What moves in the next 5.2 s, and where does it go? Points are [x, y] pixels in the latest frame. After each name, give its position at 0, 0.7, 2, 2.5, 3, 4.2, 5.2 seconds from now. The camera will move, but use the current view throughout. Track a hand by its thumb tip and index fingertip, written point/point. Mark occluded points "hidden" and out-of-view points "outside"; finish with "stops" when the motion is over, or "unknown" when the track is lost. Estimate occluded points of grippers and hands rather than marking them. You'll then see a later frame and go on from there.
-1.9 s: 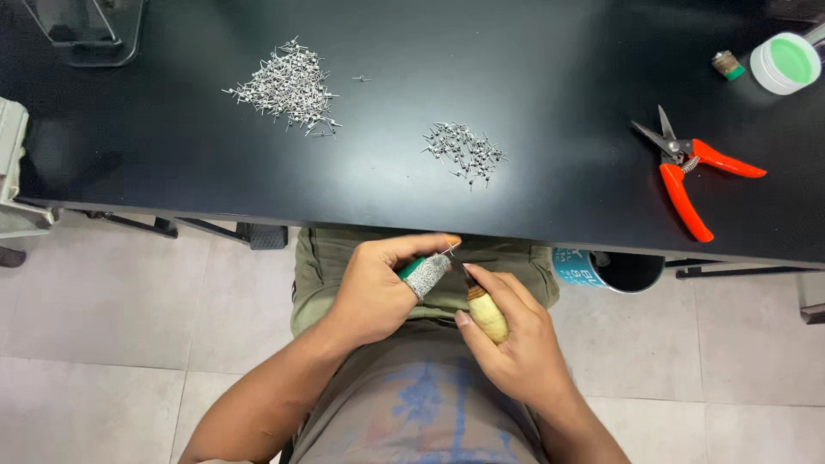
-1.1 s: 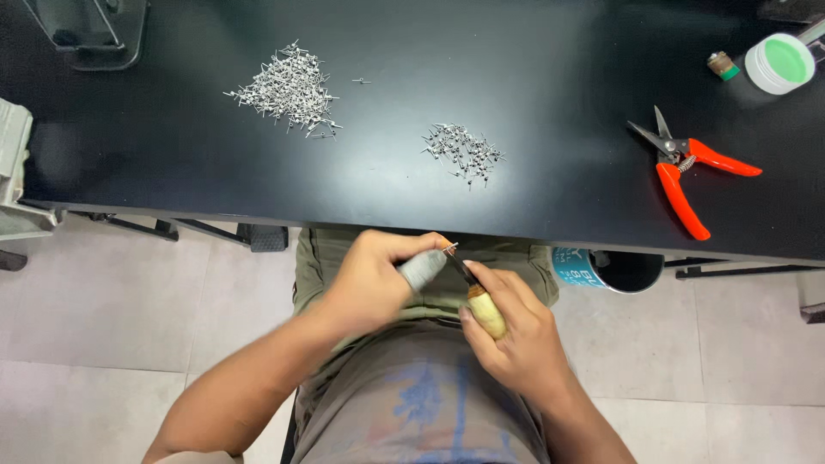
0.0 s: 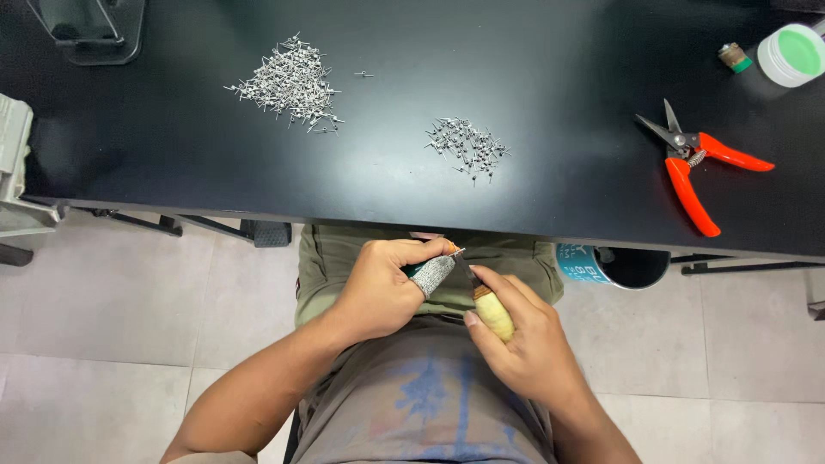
small pliers with a cream padded handle: [486, 300] [493, 297] [493, 355] [481, 356] [573, 199] [559, 263] [485, 297]
small metal pin: [458, 253] [460, 248] [417, 371] [412, 375] hidden hidden hidden
left hand: [440, 269]/[458, 249] [414, 284]/[453, 251] [402, 365]/[402, 372] [405, 362]/[388, 374] [316, 151]/[300, 113] [464, 274]/[491, 271] [443, 262]/[459, 238]
right hand: [470, 316]/[472, 269] [476, 314]/[474, 268] [491, 359]/[471, 346] [474, 356]/[455, 342] [516, 222]/[571, 157] [506, 263]/[530, 245] [467, 312]/[470, 265]

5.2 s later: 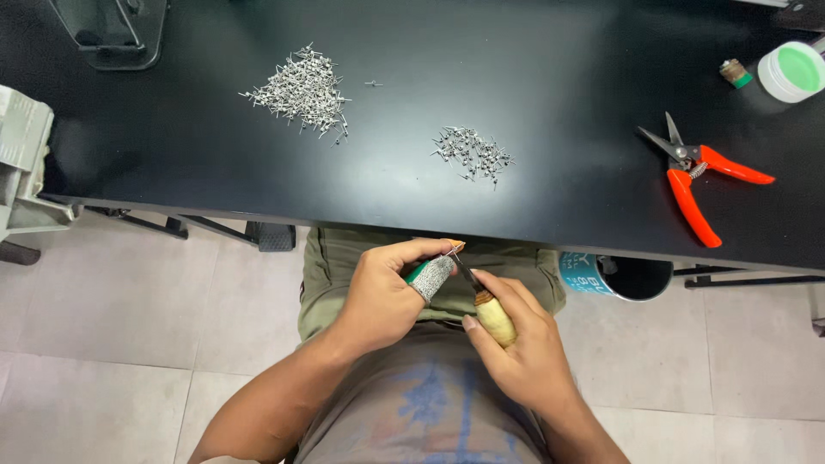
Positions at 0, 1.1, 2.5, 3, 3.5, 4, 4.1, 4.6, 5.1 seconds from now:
left hand: [447, 269]/[462, 245] [454, 271]/[465, 265] [451, 272]/[466, 255] [416, 286]/[457, 260] [443, 276]/[457, 262] [433, 264]/[452, 262] [444, 261]/[454, 263] [449, 272]/[458, 256] [435, 282]/[458, 257]

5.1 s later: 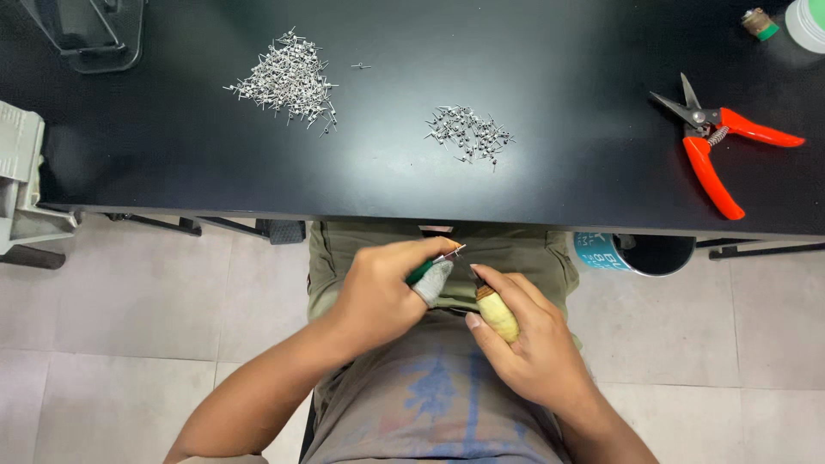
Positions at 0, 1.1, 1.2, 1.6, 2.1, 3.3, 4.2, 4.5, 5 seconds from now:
small pliers with a cream padded handle: [489, 300] [488, 302] [490, 301] [490, 299] [486, 302] [484, 353] [494, 280] [486, 279] [521, 309]
small metal pin: [455, 251] [449, 248] [446, 245] [457, 248] [448, 255] [412, 372] hidden hidden hidden
left hand: [433, 273]/[454, 245] [411, 271]/[451, 244] [416, 271]/[447, 240] [411, 284]/[452, 254] [443, 258]/[449, 263] [401, 374]/[402, 381] [447, 246]/[445, 246] [445, 235]/[443, 236] [422, 355]/[429, 316]
right hand: [474, 316]/[474, 268] [474, 319]/[472, 271] [476, 317]/[475, 273] [474, 316]/[473, 268] [473, 319]/[468, 272] [482, 352]/[460, 348] [488, 299]/[472, 243] [481, 296]/[469, 240] [514, 316]/[492, 291]

